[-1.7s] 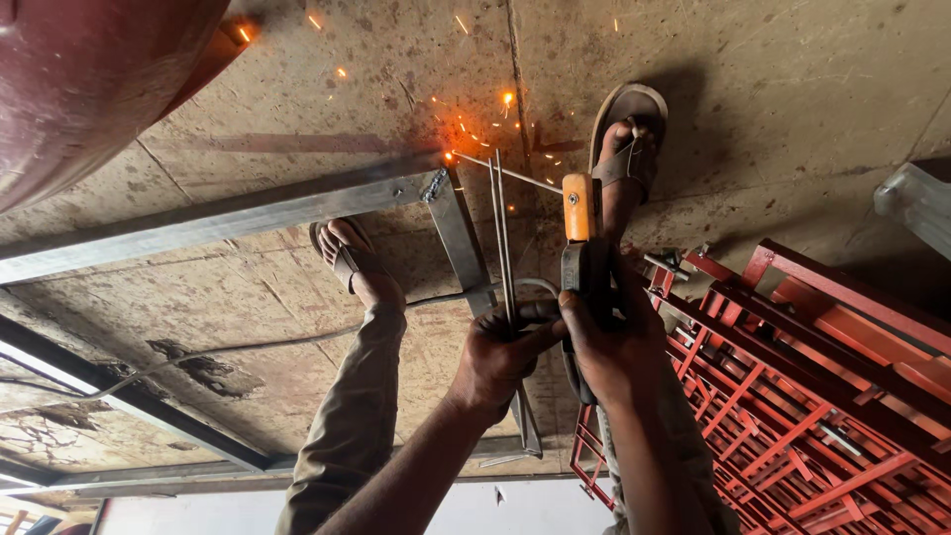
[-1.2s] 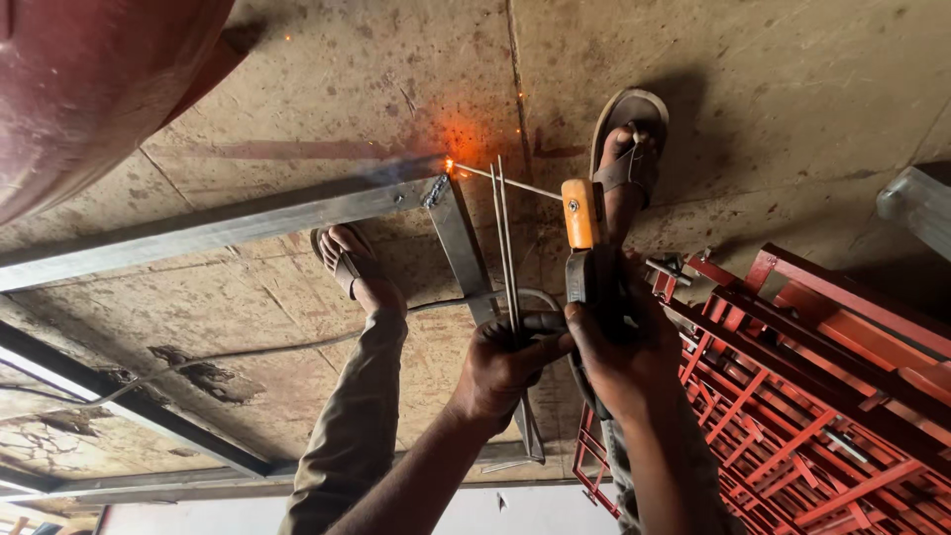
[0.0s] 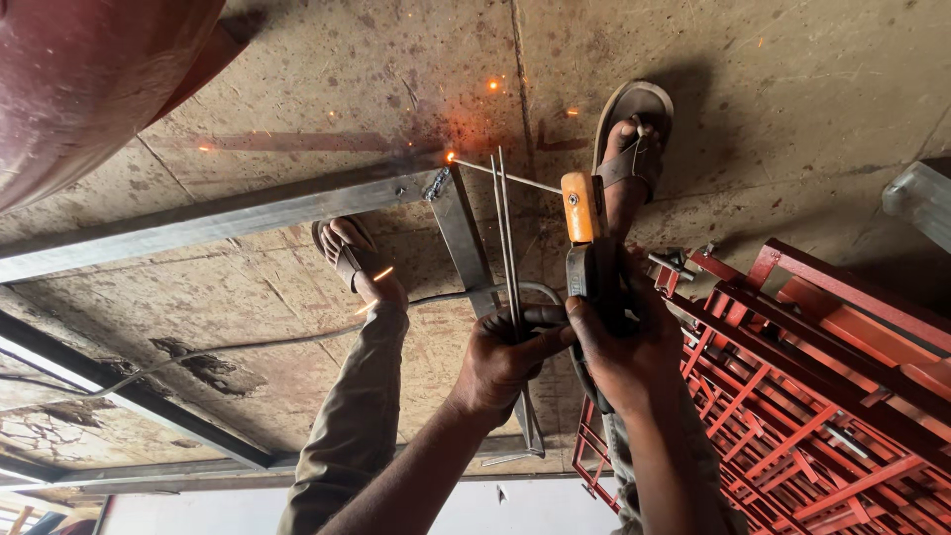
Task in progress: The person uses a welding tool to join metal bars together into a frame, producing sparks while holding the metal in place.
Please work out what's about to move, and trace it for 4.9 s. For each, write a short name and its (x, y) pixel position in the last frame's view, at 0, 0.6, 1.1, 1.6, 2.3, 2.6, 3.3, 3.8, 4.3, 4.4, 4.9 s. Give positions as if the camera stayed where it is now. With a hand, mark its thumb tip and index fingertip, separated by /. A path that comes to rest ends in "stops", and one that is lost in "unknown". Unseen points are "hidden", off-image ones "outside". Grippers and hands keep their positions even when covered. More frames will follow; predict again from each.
orange and black welding electrode holder: (587, 253) (589, 245) (582, 245) (582, 243) (585, 248) (582, 250) (577, 247) (611, 246) (569, 252) stops
bunch of spare welding rods: (513, 279) (511, 272) (504, 272) (504, 270) (507, 277) (504, 278) (480, 280) (440, 282) (473, 283) stops
left hand: (568, 335)/(568, 325) (565, 326)/(565, 313) (559, 321)/(561, 308) (555, 323)/(560, 308) (561, 327)/(564, 308) (558, 326)/(559, 311) (504, 294)/(512, 295) (476, 276)/(484, 281) (516, 301)/(520, 314) stops
right hand: (575, 306)/(615, 249) (574, 294)/(616, 241) (569, 290)/(609, 241) (567, 292)/(608, 243) (568, 290)/(608, 245) (567, 292)/(606, 244) (566, 287)/(592, 252) (574, 285)/(604, 250) (541, 307)/(588, 261) (542, 306)/(586, 264) (546, 311)/(592, 259)

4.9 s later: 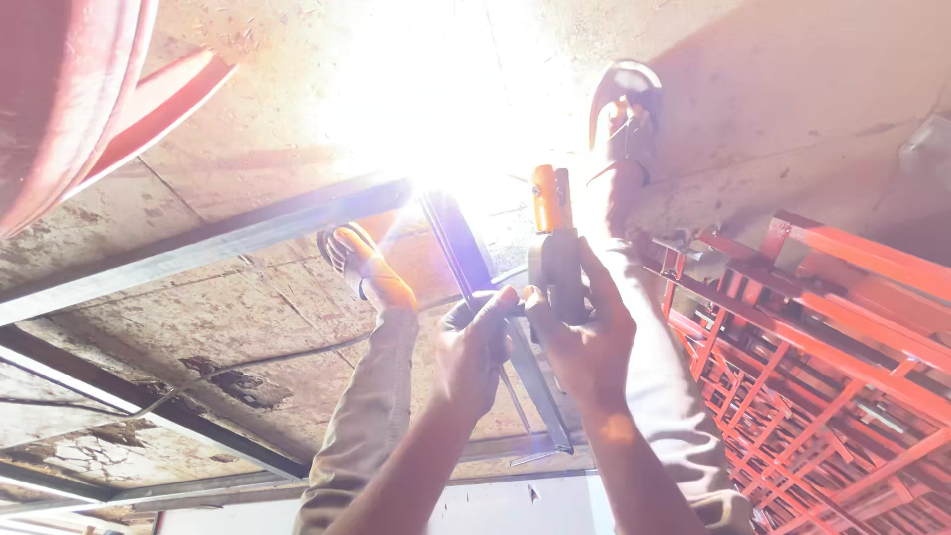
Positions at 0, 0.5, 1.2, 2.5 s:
right hand: (535, 300)/(578, 245) (537, 298)/(582, 243) (572, 287)/(587, 240) (541, 290)/(577, 231)

